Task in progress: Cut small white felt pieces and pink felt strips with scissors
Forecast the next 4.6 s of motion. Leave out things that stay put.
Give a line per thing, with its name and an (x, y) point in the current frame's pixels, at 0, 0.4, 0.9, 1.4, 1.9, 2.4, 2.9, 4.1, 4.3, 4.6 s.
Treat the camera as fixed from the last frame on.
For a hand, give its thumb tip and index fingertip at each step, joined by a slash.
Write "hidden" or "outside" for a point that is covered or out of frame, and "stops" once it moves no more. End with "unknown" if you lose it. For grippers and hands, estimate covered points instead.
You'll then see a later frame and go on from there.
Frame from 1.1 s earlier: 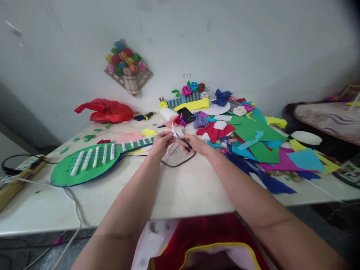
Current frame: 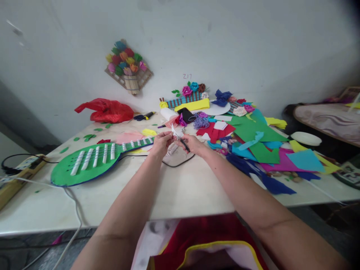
black-handled scissors: (181, 140) (181, 139) (181, 140) (181, 140) (182, 139) (181, 139) (182, 139) (186, 130) (188, 129) (189, 128)
right hand: (175, 144)/(178, 144) (177, 143)/(178, 143) (176, 144)/(179, 144) (175, 144)/(177, 142) (177, 142)/(178, 141) (175, 143)/(177, 139) (175, 143)/(178, 139) (180, 138)/(184, 133) (182, 136)/(186, 132) (183, 136)/(186, 130)

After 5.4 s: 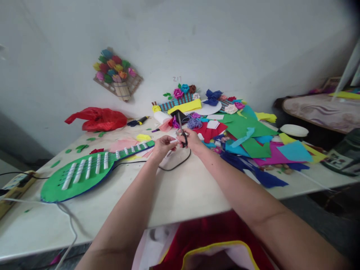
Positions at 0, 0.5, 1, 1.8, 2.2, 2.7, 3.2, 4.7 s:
black-handled scissors: (182, 131) (184, 130) (183, 130) (182, 130) (181, 131) (176, 140) (180, 133) (180, 132)
small white felt piece: (174, 142) (175, 139) (174, 142) (174, 143) (173, 142) (166, 139) (157, 132) (174, 142)
left hand: (179, 143)/(175, 142) (173, 136)/(173, 144) (175, 141)/(169, 145) (176, 143)/(172, 146) (174, 143)/(171, 144) (168, 137)/(166, 138) (162, 134)/(160, 137) (176, 138)/(172, 142)
right hand: (176, 136)/(178, 133) (177, 136)/(179, 129) (177, 138)/(179, 132) (177, 140)/(177, 132) (175, 140)/(177, 132) (173, 148)/(175, 143) (178, 141)/(179, 138) (175, 140)/(176, 133)

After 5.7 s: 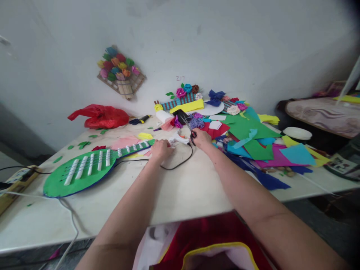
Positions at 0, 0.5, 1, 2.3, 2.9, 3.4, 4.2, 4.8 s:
black-handled scissors: (190, 130) (206, 123) (209, 121) (184, 131) (188, 130) (208, 122) (184, 130) (182, 132)
white felt strip: hidden hidden (169, 134) (175, 135) (179, 130) (199, 119) (174, 135) (174, 137)
left hand: (173, 149)/(170, 148) (174, 147)/(171, 145) (171, 134)/(168, 136) (179, 142)/(179, 141) (184, 148)/(182, 143) (171, 139)/(168, 138) (175, 136)/(174, 139) (176, 137)/(173, 140)
right hand: (190, 138)/(191, 132) (203, 129)/(204, 126) (206, 128)/(209, 124) (178, 138)/(181, 132) (183, 135)/(184, 129) (201, 123)/(205, 120) (179, 138)/(180, 131) (176, 140)/(178, 133)

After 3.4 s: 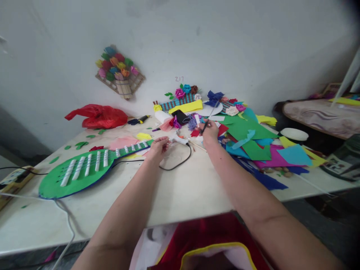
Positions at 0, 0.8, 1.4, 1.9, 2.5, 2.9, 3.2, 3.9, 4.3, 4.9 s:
black-handled scissors: (206, 122) (183, 131) (181, 132) (182, 132) (176, 141) stops
white felt strip: (197, 120) (173, 135) (173, 137) (169, 135) (165, 134) (165, 133) (165, 133) stops
right hand: (200, 124)/(204, 120) (177, 138)/(179, 131) (175, 140)/(176, 133) (176, 138)/(178, 135) (174, 148)/(175, 145) (173, 150)/(176, 146) (173, 150)/(177, 147) (172, 148)/(177, 145) stops

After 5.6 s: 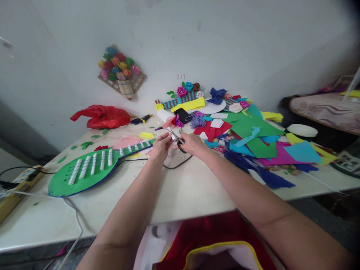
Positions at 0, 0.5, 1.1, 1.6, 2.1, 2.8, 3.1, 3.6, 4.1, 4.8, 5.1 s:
white felt strip: (172, 134) (175, 137) (175, 139) (176, 140) (175, 141) (171, 133) stops

